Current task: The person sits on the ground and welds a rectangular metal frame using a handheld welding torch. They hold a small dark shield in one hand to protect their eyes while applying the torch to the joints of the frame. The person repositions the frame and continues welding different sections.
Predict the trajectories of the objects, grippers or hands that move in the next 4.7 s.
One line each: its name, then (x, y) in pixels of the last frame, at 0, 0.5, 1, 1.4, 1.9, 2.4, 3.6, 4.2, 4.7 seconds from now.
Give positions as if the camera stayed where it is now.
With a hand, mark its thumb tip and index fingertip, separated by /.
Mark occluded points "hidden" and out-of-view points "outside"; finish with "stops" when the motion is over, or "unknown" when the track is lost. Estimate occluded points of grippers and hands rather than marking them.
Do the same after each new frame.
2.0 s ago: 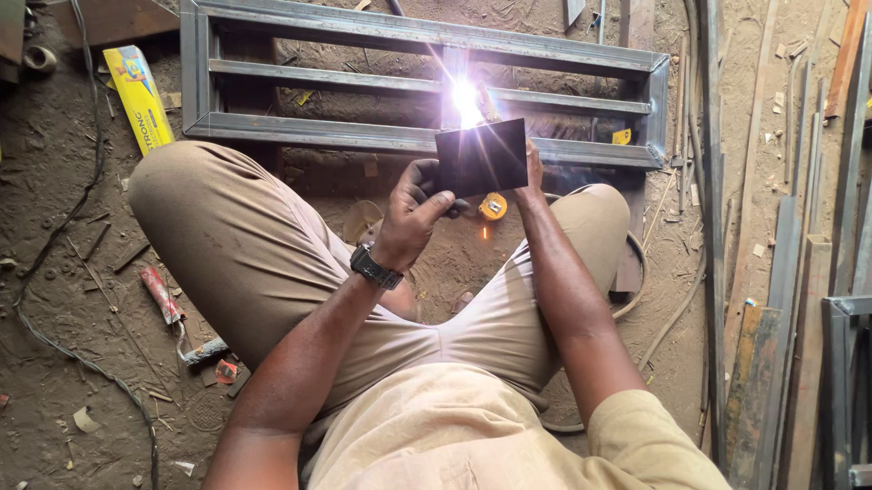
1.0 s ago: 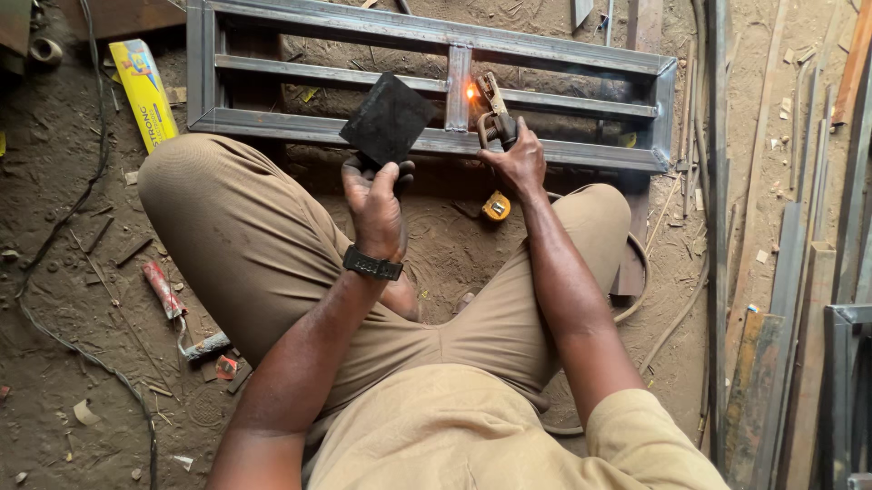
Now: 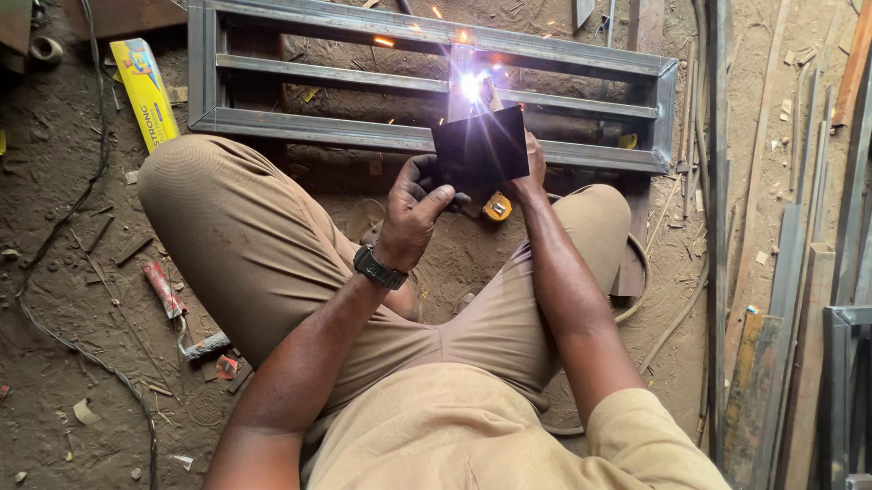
dark square welding glass shield: (481, 147) (412, 117) (409, 120) (480, 146) (478, 146) (366, 119) (483, 150) (481, 151) (372, 119)
welding electrode holder with cable: (495, 99) (500, 107) (495, 110) (498, 97) (497, 97) (501, 106) hidden (491, 101) (522, 107)
left hand: (448, 189)/(448, 162) (405, 167)/(394, 140) (404, 165)/(390, 145) (447, 188)/(444, 158) (447, 185)/(446, 158) (375, 161)/(360, 145) (451, 194)/(445, 160) (450, 194)/(449, 166) (377, 163)/(378, 147)
right hand: (488, 144)/(504, 129) (481, 151)/(527, 114) (480, 153)/(524, 117) (493, 139)/(499, 131) (490, 142)/(499, 128) (484, 151)/(526, 118) (484, 142)/(505, 121) (492, 142)/(498, 128) (503, 133)/(531, 121)

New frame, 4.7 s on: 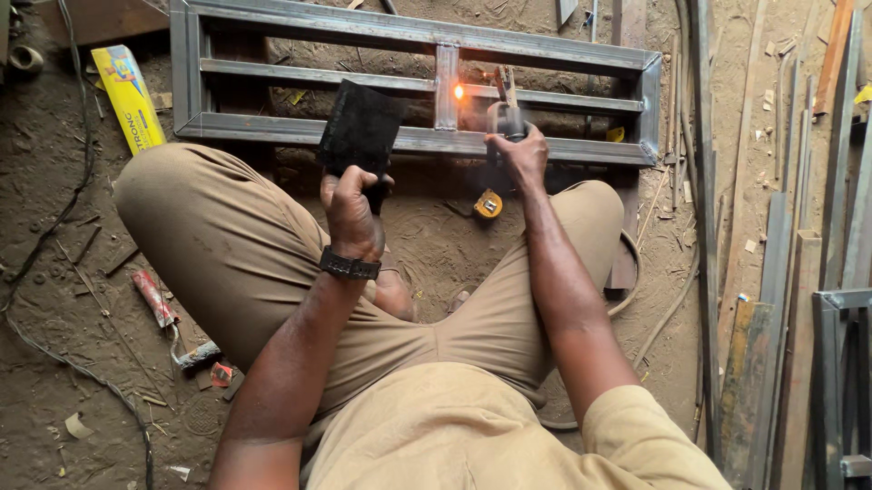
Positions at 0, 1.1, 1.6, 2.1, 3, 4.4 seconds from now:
dark square welding glass shield: (360, 128) (234, 377) (305, 408) (316, 379) (328, 446) (89, 127)
welding electrode holder with cable: (508, 112) (853, 216) hidden hidden (250, 27) (243, 35)
left hand: (366, 171)/(366, 155) (250, 382)/(263, 387) (280, 424)/(291, 434) (302, 414)/(315, 422) (316, 389)/(333, 392) (120, 168)/(113, 161)
right hand: (490, 138)/(517, 126) (861, 126)/outside unknown

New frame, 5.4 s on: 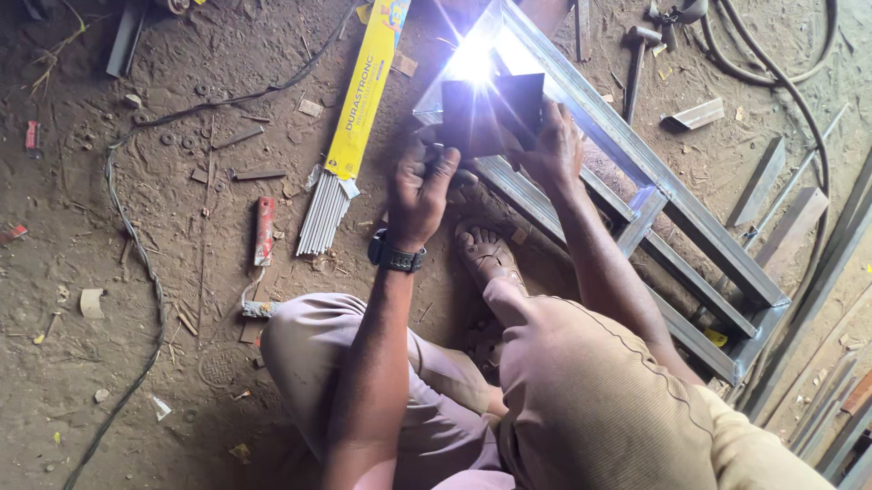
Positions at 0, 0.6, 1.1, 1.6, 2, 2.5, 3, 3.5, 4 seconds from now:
dark square welding glass shield: (493, 114) (497, 121) (493, 121) (488, 121) (414, 94) (407, 93) (478, 108) (481, 113) (484, 112)
welding electrode holder with cable: hidden (504, 77) (497, 76) (493, 76) (514, 94) (511, 97) (523, 109) (533, 116) (536, 115)
left hand: (451, 150)/(452, 128) (459, 155)/(463, 138) (456, 157)/(459, 138) (454, 155)/(454, 135) (410, 142)/(405, 130) (402, 142)/(397, 129) (450, 154)/(448, 135) (451, 155)/(450, 136) (455, 149)/(451, 129)
right hand: (503, 146)/(545, 97) (505, 143)/(545, 97) (499, 148)/(537, 104) (492, 154)/(533, 104) (505, 142)/(538, 102) (502, 146)/(533, 112) (509, 158)/(533, 104) stops

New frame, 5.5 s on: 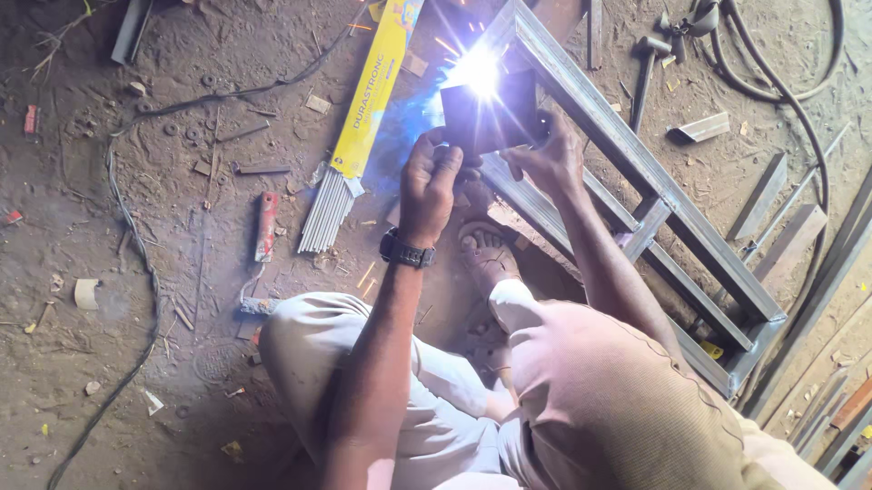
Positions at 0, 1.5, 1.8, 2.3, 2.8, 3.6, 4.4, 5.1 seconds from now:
dark square welding glass shield: (490, 113) (248, 217) (284, 203) (275, 218) (248, 228) (255, 247) (195, 405) (366, 204)
welding electrode holder with cable: (540, 122) (615, 74) (657, 60) (737, 23) (649, 103) (673, 91) (590, 74) (530, 119)
long gray welding rod: hidden hidden hidden hidden hidden hidden (227, 289) (329, 128)
left hand: (456, 150)/(456, 132) (196, 156)/(211, 170) (293, 179)/(287, 177) (296, 197)/(289, 188) (282, 209)/(277, 197) (286, 229)/(277, 215) (212, 359)/(207, 353) (358, 118)/(361, 96)
right hand: (506, 152)/(538, 113) (631, 92)/(604, 73) (671, 57)/(654, 29) (721, 75)/(753, 51) (644, 121)/(666, 118) (665, 127)/(693, 103) (594, 118)/(615, 78) (537, 166)/(548, 110)

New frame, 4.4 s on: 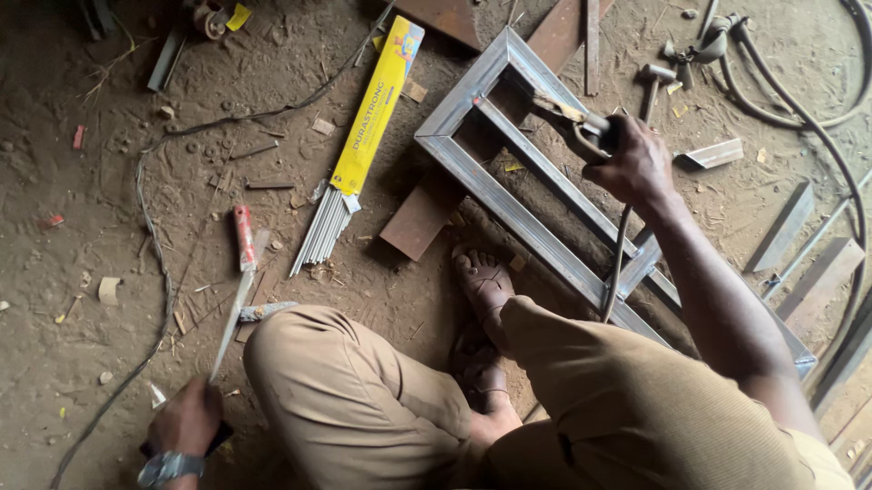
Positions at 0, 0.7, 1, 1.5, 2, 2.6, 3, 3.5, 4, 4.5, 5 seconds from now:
dark square welding glass shield: (191, 436) (353, 249) (386, 233) (393, 225) (383, 221) (348, 195) (374, 192) (409, 150) (396, 114) (392, 124) (463, 100)
welding electrode holder with cable: (583, 127) (524, 168) (509, 173) (499, 178) (498, 174) (539, 185) (582, 219) (769, 215) (617, 185) (595, 153) (599, 142)
long gray welding rod: (233, 320) (321, 180) (338, 197) (344, 196) (342, 188) (380, 131) (450, 144) (503, 109) (565, 67) (540, 61) (543, 58)
left hand: (212, 389)/(207, 383) (349, 171)/(352, 152) (411, 168)/(401, 164) (425, 168)/(412, 156) (424, 163)/(406, 147) (376, 133)/(342, 143) (399, 144)/(370, 117) (359, 119)/(375, 110) (382, 130)/(391, 131) (399, 167)/(380, 145) (445, 152)/(445, 130)
right hand: (589, 168)/(608, 130) (530, 213)/(542, 159) (520, 221)/(534, 163) (516, 218)/(527, 164) (512, 224)/(514, 173) (543, 235)/(557, 183) (574, 259)/(592, 225) (710, 229)/(756, 210) (564, 227)/(617, 214) (551, 205)/(611, 161) (551, 198)/(611, 154)

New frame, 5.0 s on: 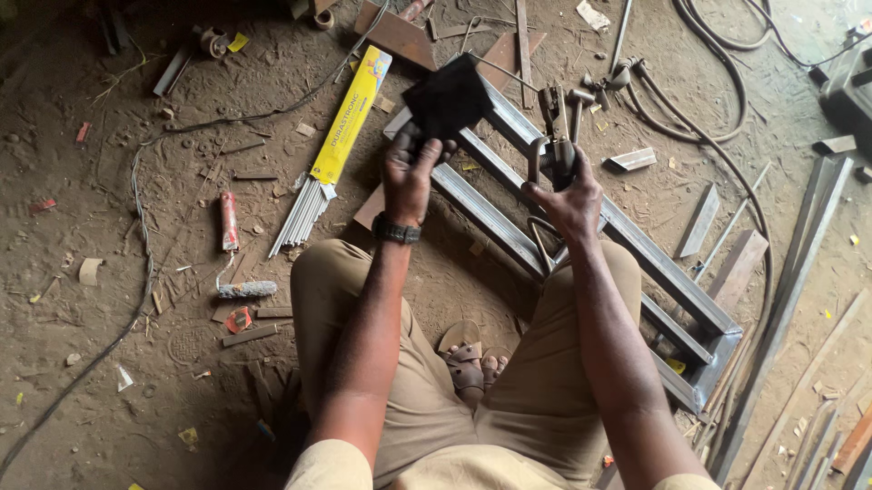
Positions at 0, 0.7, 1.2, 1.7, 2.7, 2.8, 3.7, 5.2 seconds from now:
dark square welding glass shield: (448, 97) (462, 96) (396, 91) (480, 106) (481, 107) (482, 104) (370, 85) (390, 79)
welding electrode holder with cable: (559, 136) (556, 129) (548, 128) stops
left hand: (436, 141)/(435, 123) (440, 132)/(443, 115) (392, 130)/(391, 119) (452, 143)/(457, 134) (453, 144)/(455, 125) (453, 140)/(451, 117) (372, 132)/(361, 120) (384, 123)/(378, 111)
right hand: (527, 187)/(570, 146) (527, 177)/(568, 134) (524, 176)/(564, 134) (517, 179)/(558, 134) (514, 177)/(557, 132) (518, 178)/(545, 144) (520, 173)/(562, 132) (518, 173)/(559, 129)

